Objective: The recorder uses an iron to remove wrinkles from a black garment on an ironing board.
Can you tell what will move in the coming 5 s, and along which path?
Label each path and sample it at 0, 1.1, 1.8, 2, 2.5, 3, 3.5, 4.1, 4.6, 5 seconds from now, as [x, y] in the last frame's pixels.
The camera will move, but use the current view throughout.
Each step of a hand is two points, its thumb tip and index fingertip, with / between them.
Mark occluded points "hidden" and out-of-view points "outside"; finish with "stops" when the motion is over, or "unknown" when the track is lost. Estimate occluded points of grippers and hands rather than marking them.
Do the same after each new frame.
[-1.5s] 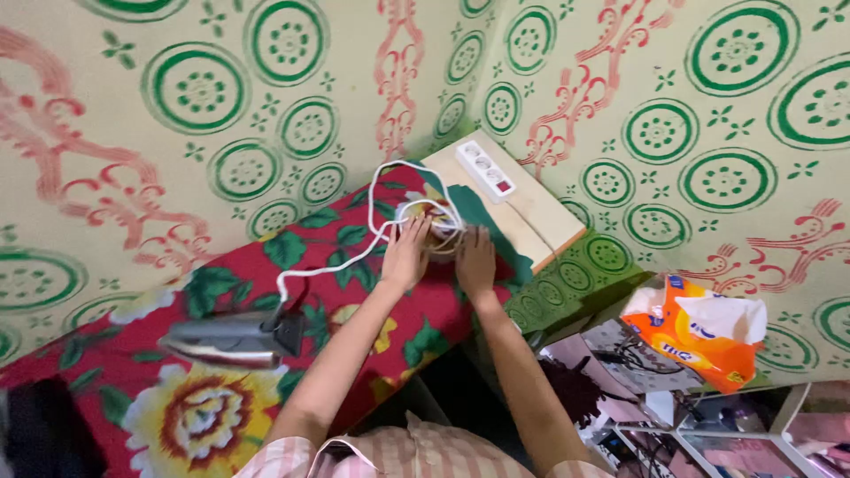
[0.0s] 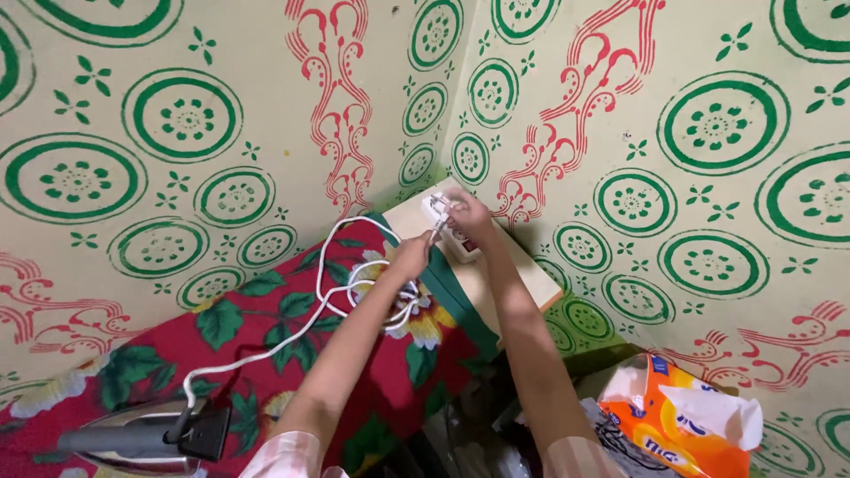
white plug on a cord: [448, 208] [450, 212] [452, 214] hidden hidden hidden hidden hidden [462, 192] [462, 192]
left hand: [429, 243]/[435, 236] [416, 220]/[431, 201] [436, 222]/[448, 200] [441, 229]/[452, 207] [442, 229]/[447, 209] [445, 221]/[453, 201] [438, 238]/[444, 214] [429, 226]/[431, 194] [331, 255]/[315, 214] [134, 367]/[88, 325]
right hand: [445, 208]/[445, 192] [464, 226]/[459, 213] [450, 216]/[449, 217] [461, 223]/[456, 217] [451, 235]/[450, 215] [454, 223]/[456, 214] [450, 234]/[450, 217] [432, 224]/[435, 195] [332, 252]/[323, 212] [144, 359]/[117, 315]

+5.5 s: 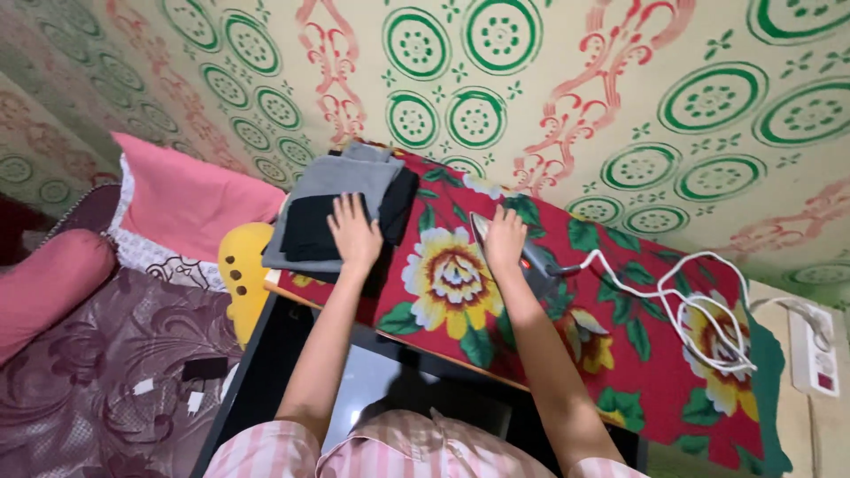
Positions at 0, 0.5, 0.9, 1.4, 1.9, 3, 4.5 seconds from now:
gray electric iron: [529, 263] [504, 248] [515, 248] [588, 271] [617, 260] stops
black garment: [319, 227] [327, 222] [404, 200] [488, 238] [487, 224] [476, 218] [429, 210]
left hand: [377, 221]/[353, 192] [359, 212]/[354, 205] [396, 174]/[393, 173] [482, 194]/[483, 192] [464, 194]/[470, 194] [379, 155]/[366, 140] [379, 188]/[374, 164]
right hand: [490, 222]/[502, 204] [464, 214]/[471, 197] [475, 228]/[481, 202] [543, 245]/[553, 221] [504, 214]/[518, 205] [584, 198]/[605, 185] [546, 214]/[559, 199]

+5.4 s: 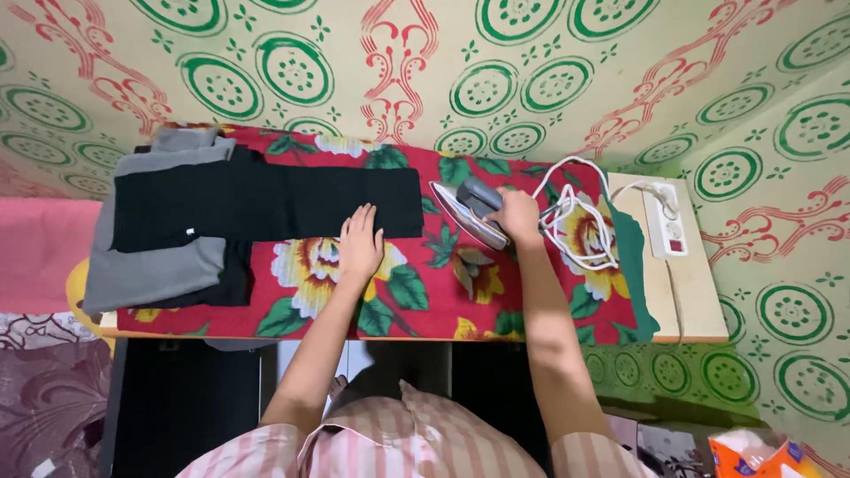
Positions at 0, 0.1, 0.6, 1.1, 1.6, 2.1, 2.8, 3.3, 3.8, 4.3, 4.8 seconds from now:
gray electric iron: [478, 212] [476, 212] [480, 208] [486, 200] [507, 188] stops
black garment: [272, 202] [272, 202] [272, 202] [272, 202] [272, 202] [266, 201] [271, 196] [351, 150] [358, 125] [358, 161] [337, 170]
left hand: [382, 231]/[372, 206] [382, 231]/[372, 206] [381, 229]/[373, 205] [381, 228]/[373, 204] [348, 221]/[345, 200] [382, 184]/[383, 172] [389, 182]/[379, 177] [238, 105]/[217, 108] [186, 72]/[172, 57] [352, 194]/[322, 202] [224, 144]/[211, 140]
right hand: [484, 221]/[495, 197] [482, 222]/[494, 195] [476, 213]/[496, 185] [481, 205]/[507, 183] [423, 216]/[410, 190] [391, 181]/[393, 167] [391, 178]/[401, 172] [520, 124]/[520, 123] [500, 93]/[533, 66] [399, 187]/[405, 200] [439, 149]/[441, 149]

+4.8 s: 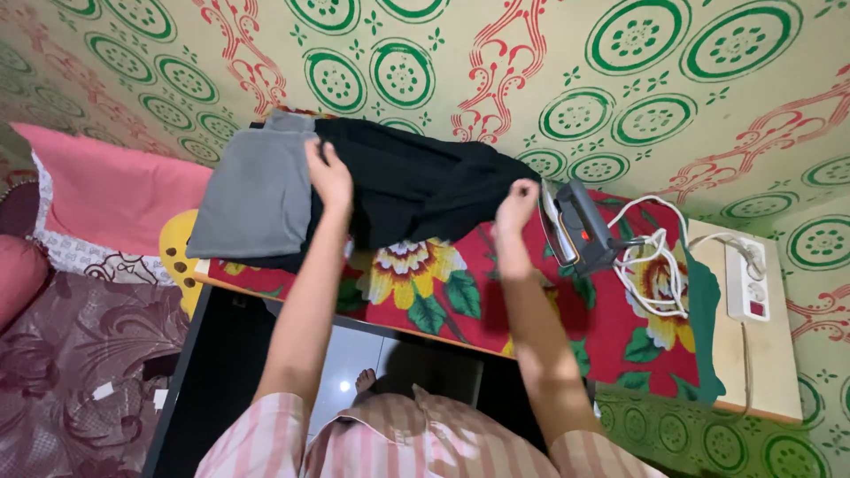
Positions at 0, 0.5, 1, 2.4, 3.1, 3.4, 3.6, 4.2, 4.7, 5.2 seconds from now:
black garment: [418, 183] [427, 195] [424, 197] [420, 204] [443, 212] [445, 211] [447, 205] [429, 240] [440, 251] [440, 241]
left hand: [326, 142]/[315, 137] [314, 159]/[283, 148] [332, 175]/[303, 164] [395, 157]/[401, 123] [393, 198]/[390, 171] [393, 196]/[396, 178] [398, 192]/[401, 168] [391, 217]/[392, 206] [395, 152]/[387, 153] [351, 125]/[354, 121]
right hand: [517, 180]/[519, 181] [549, 188]/[568, 179] [493, 227]/[505, 211] [442, 146]/[446, 143] [488, 209]/[490, 182] [497, 211]/[498, 201] [489, 219]/[497, 193] [485, 234]/[494, 232] [519, 195]/[525, 191] [561, 190]/[567, 177]

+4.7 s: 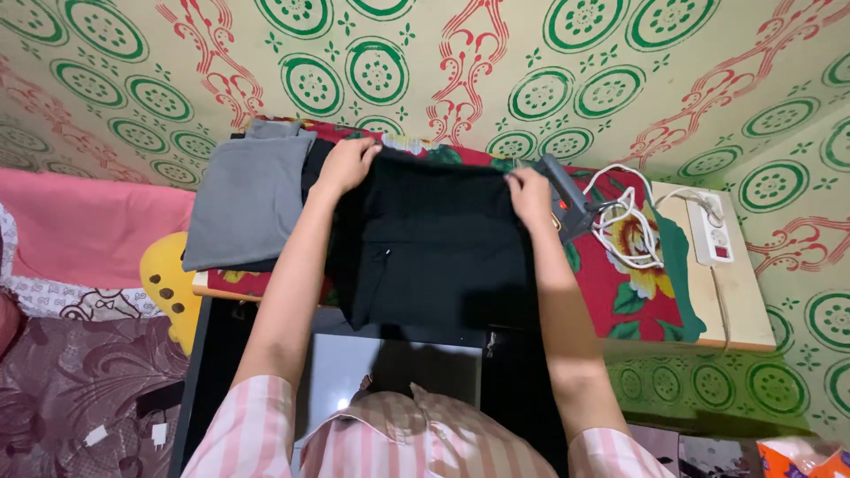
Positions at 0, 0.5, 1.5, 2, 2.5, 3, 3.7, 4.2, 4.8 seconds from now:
gray electric iron: [567, 202] [567, 202] [567, 202] [567, 202] [571, 194] [592, 208] [627, 199] stops
black garment: [436, 242] [436, 230] [432, 235] [443, 254] [459, 249] [453, 267] [438, 256] [471, 237] [459, 244]
left hand: [380, 152]/[372, 155] [336, 131]/[338, 127] [391, 233]/[393, 228] [407, 239]/[398, 245] [446, 228]/[447, 213] [406, 221]/[404, 202] [341, 200]/[339, 178] [365, 155]/[366, 136] [412, 220]/[399, 193]
right hand: [501, 180]/[505, 176] [539, 169]/[543, 157] [485, 236]/[488, 233] [515, 225]/[519, 221] [573, 206]/[569, 175] [597, 202]/[590, 183] [509, 216]/[517, 201] [578, 163]/[584, 161] [486, 228]/[497, 202]

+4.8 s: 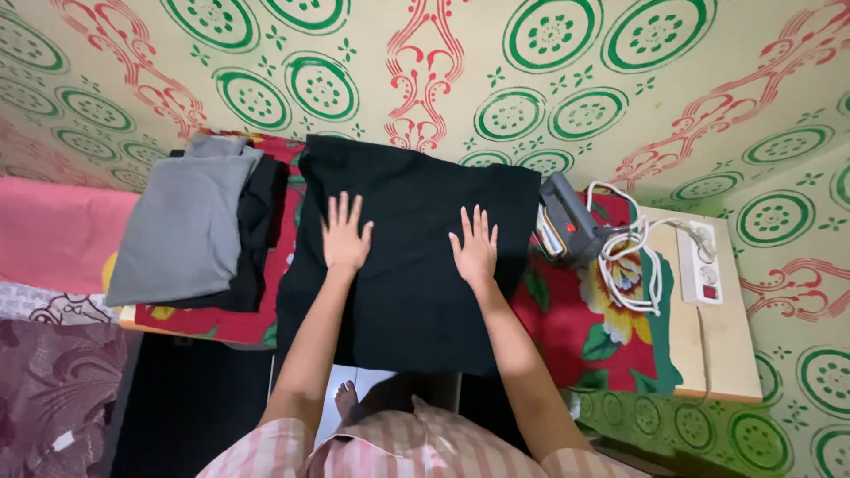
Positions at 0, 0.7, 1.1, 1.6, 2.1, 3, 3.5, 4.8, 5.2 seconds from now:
gray electric iron: [568, 222] [568, 222] [568, 222] [568, 222] [568, 222] [589, 204] [515, 226] [486, 207] [452, 225]
black garment: [412, 255] [412, 242] [415, 240] [432, 272] [425, 251] [432, 246] [432, 246] [425, 249] [414, 259]
left hand: [371, 223]/[357, 193] [347, 233]/[295, 225] [348, 250]/[330, 219] [332, 252]/[301, 234] [322, 234]/[295, 234] [434, 208]/[429, 178] [378, 208]/[364, 179] [317, 132]/[294, 109] [381, 206]/[379, 180]
right hand: [450, 234]/[464, 206] [498, 251]/[532, 246] [500, 270]/[515, 251] [526, 296]/[553, 278] [542, 221]/[555, 205] [568, 196]/[592, 195] [498, 204]/[523, 210] [477, 199]/[502, 197] [446, 221]/[474, 215]

